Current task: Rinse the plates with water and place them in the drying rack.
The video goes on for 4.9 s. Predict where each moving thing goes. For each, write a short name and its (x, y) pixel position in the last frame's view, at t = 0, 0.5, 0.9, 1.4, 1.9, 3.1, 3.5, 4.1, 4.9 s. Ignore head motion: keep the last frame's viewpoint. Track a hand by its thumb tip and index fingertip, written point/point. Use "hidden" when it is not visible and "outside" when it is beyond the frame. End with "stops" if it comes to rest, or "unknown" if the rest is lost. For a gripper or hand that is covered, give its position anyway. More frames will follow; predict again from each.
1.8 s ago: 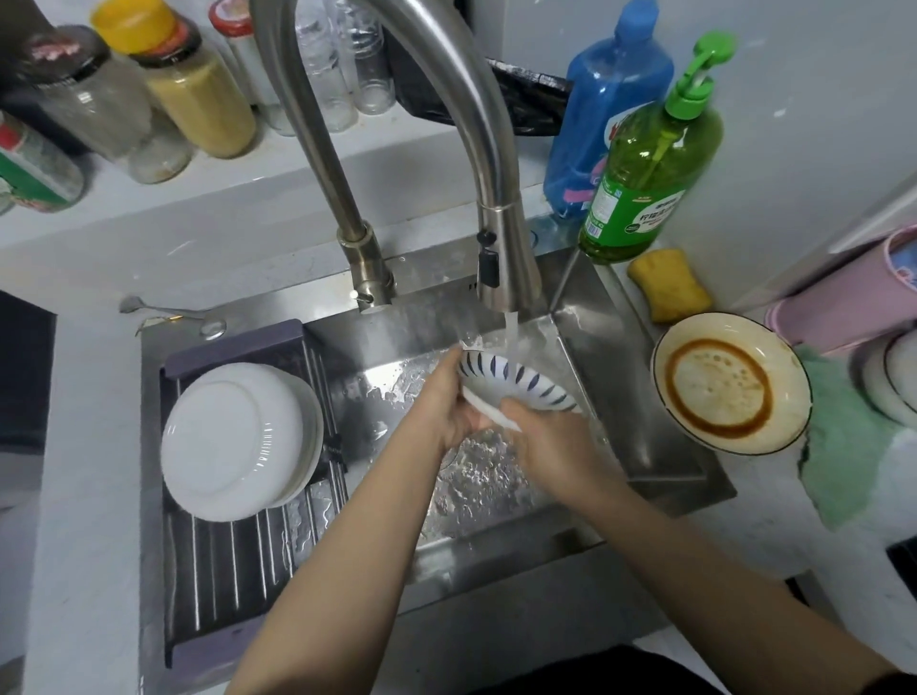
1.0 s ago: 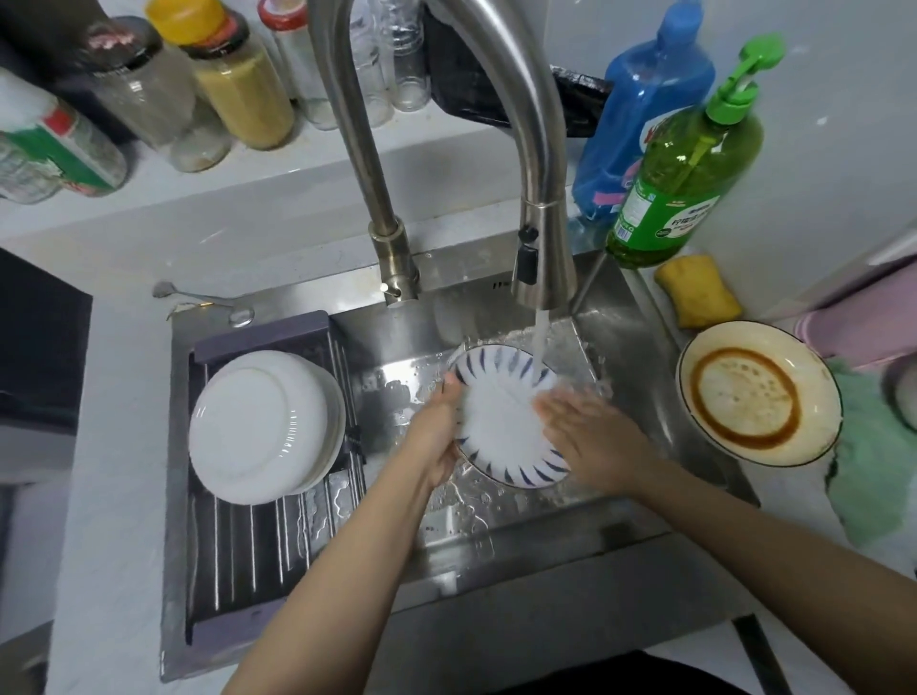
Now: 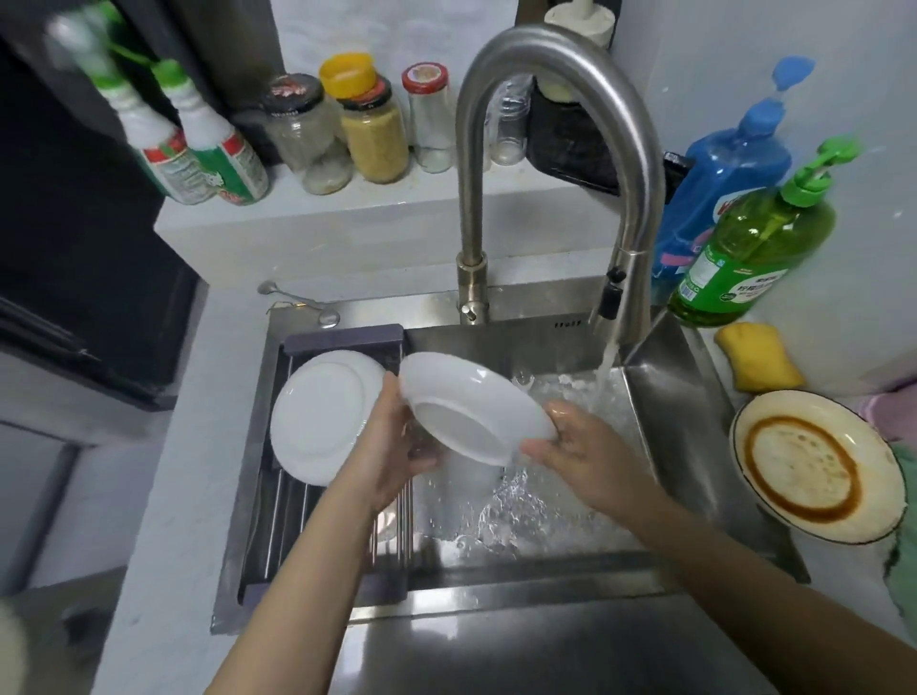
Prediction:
white plate with blue striped rim: (474, 410) (341, 406) (331, 408) (332, 412) (312, 415) stops
cream plate with thin dark rim: (817, 467) (817, 467) (817, 467) (817, 467) (817, 467) (728, 439) (601, 408) (581, 441) (548, 418)
left hand: (398, 374)/(440, 390) (299, 410)/(298, 416) (287, 407)/(282, 422) (303, 432)/(286, 429) (488, 433)/(481, 413) (713, 455)/(728, 449) (575, 425)/(579, 418) (545, 385)/(541, 399) (516, 383)/(511, 374)
right hand: (517, 439)/(510, 418) (369, 376)/(367, 370) (348, 376)/(360, 372) (361, 398)/(371, 388) (524, 436)/(522, 419) (849, 454)/(872, 422) (691, 409)/(693, 373) (549, 418)/(544, 388) (553, 472)/(528, 451)

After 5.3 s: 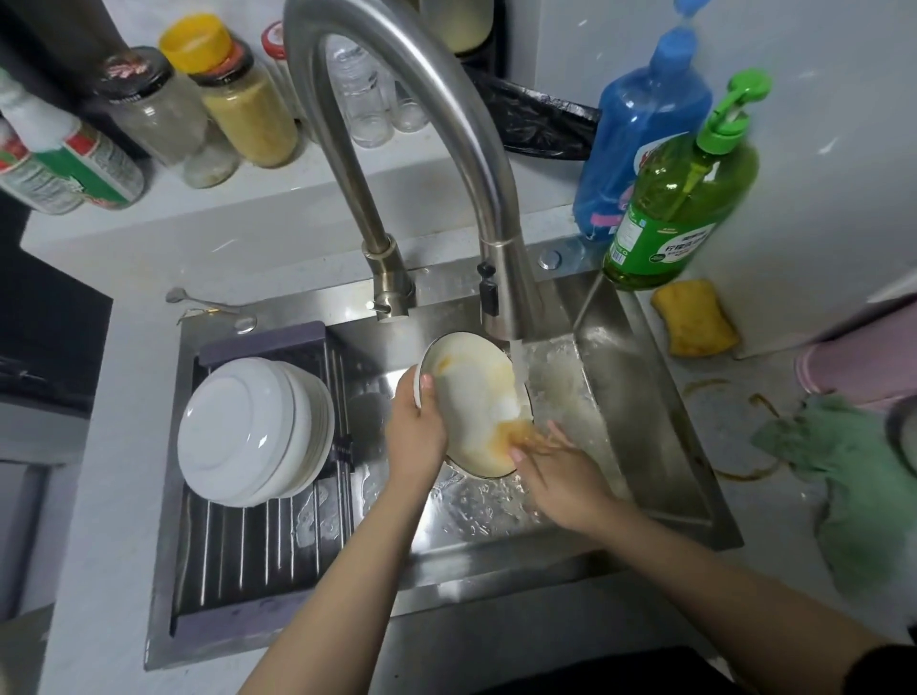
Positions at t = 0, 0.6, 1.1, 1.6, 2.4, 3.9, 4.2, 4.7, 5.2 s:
cream plate with thin dark rim: (474, 404) (509, 449) (516, 462) (486, 445) (515, 430) (514, 445) (517, 438) (518, 426) (495, 434)
left hand: (423, 374)/(424, 364) (448, 402)/(462, 414) (449, 412)/(469, 422) (423, 403)/(437, 409) (452, 389)/(477, 410) (483, 380)/(491, 374) (481, 370)/(492, 368) (485, 375)/(479, 357) (457, 440)/(473, 418)
right hand: (512, 446)/(497, 436) (463, 448)/(444, 439) (496, 440)/(480, 411) (468, 488)/(447, 470) (515, 488)/(502, 460) (517, 425)/(513, 407) (519, 422)/(513, 402) (518, 415)/(514, 396) (511, 365)/(504, 374)

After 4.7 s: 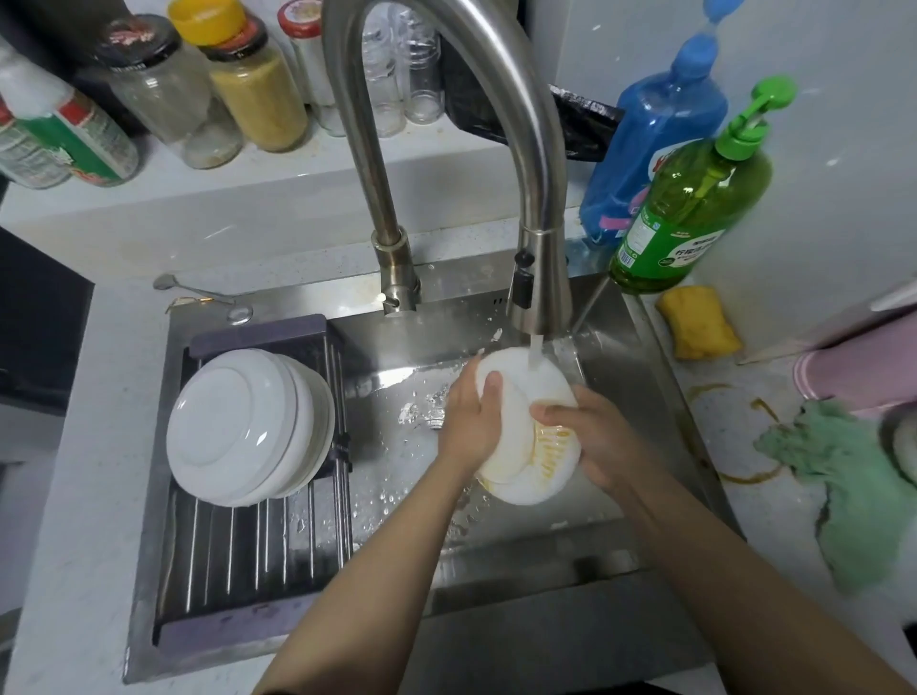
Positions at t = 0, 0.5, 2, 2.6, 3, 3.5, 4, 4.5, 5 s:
cream plate with thin dark rim: (521, 426) (500, 433) (471, 423) (475, 398) (482, 413) (491, 423) (544, 429) (533, 440) (512, 397)
left hand: (497, 371)/(487, 355) (475, 436)/(483, 416) (455, 433)/(457, 416) (475, 404)/(473, 392) (478, 425)/(480, 411) (476, 435)/(478, 420) (505, 400)/(503, 369) (512, 384)/(502, 364) (466, 372)/(512, 385)
right hand: (531, 412)/(526, 394) (525, 362)/(515, 372) (524, 387)/(530, 395) (549, 381)/(543, 398) (553, 381)/(546, 401) (536, 367)/(519, 391) (559, 421)/(559, 405) (544, 425)/(544, 399) (516, 429)/(523, 399)

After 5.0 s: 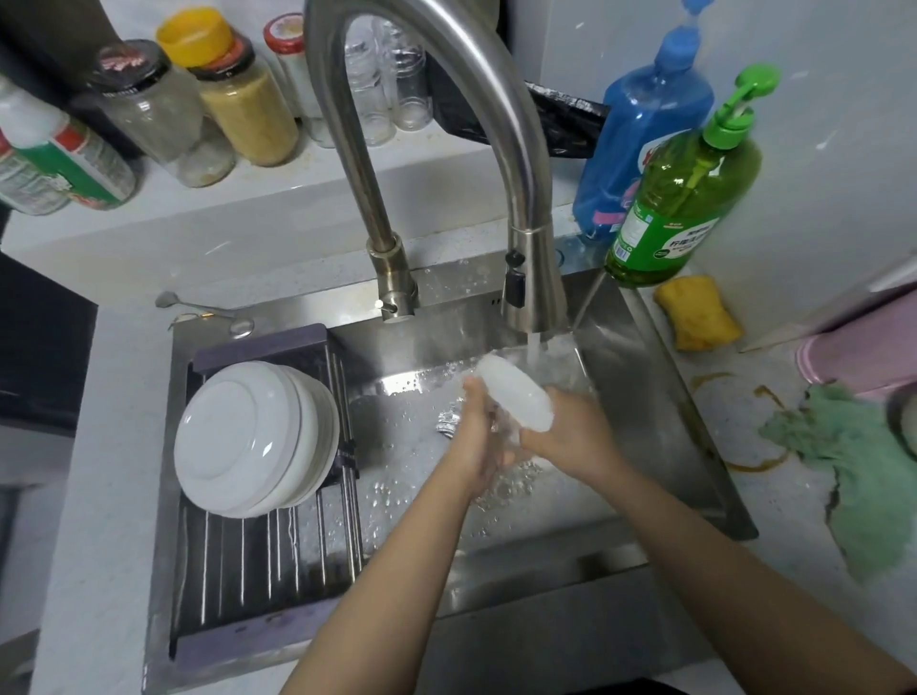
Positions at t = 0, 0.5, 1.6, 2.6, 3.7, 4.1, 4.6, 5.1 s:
cream plate with thin dark rim: (513, 397) (536, 433) (508, 462) (400, 420) (234, 435) (222, 441) stops
steel faucet handle: (388, 310) (388, 310) (388, 310) (388, 310) (388, 310) (388, 310) (382, 303) (383, 278)
left hand: (466, 374)/(513, 385) (474, 404)/(501, 408) (457, 404)/(480, 409) (343, 396)/(361, 391) (191, 424)/(177, 440) (236, 401)/(221, 379) (380, 311)/(387, 302) (387, 278)/(384, 270)
right hand: (518, 428)/(525, 398) (521, 418)/(528, 390) (505, 436)/(497, 407) (448, 428)/(443, 411) (265, 394)/(277, 389) (300, 388)/(321, 362) (419, 353)/(422, 335) (435, 371)/(432, 349)

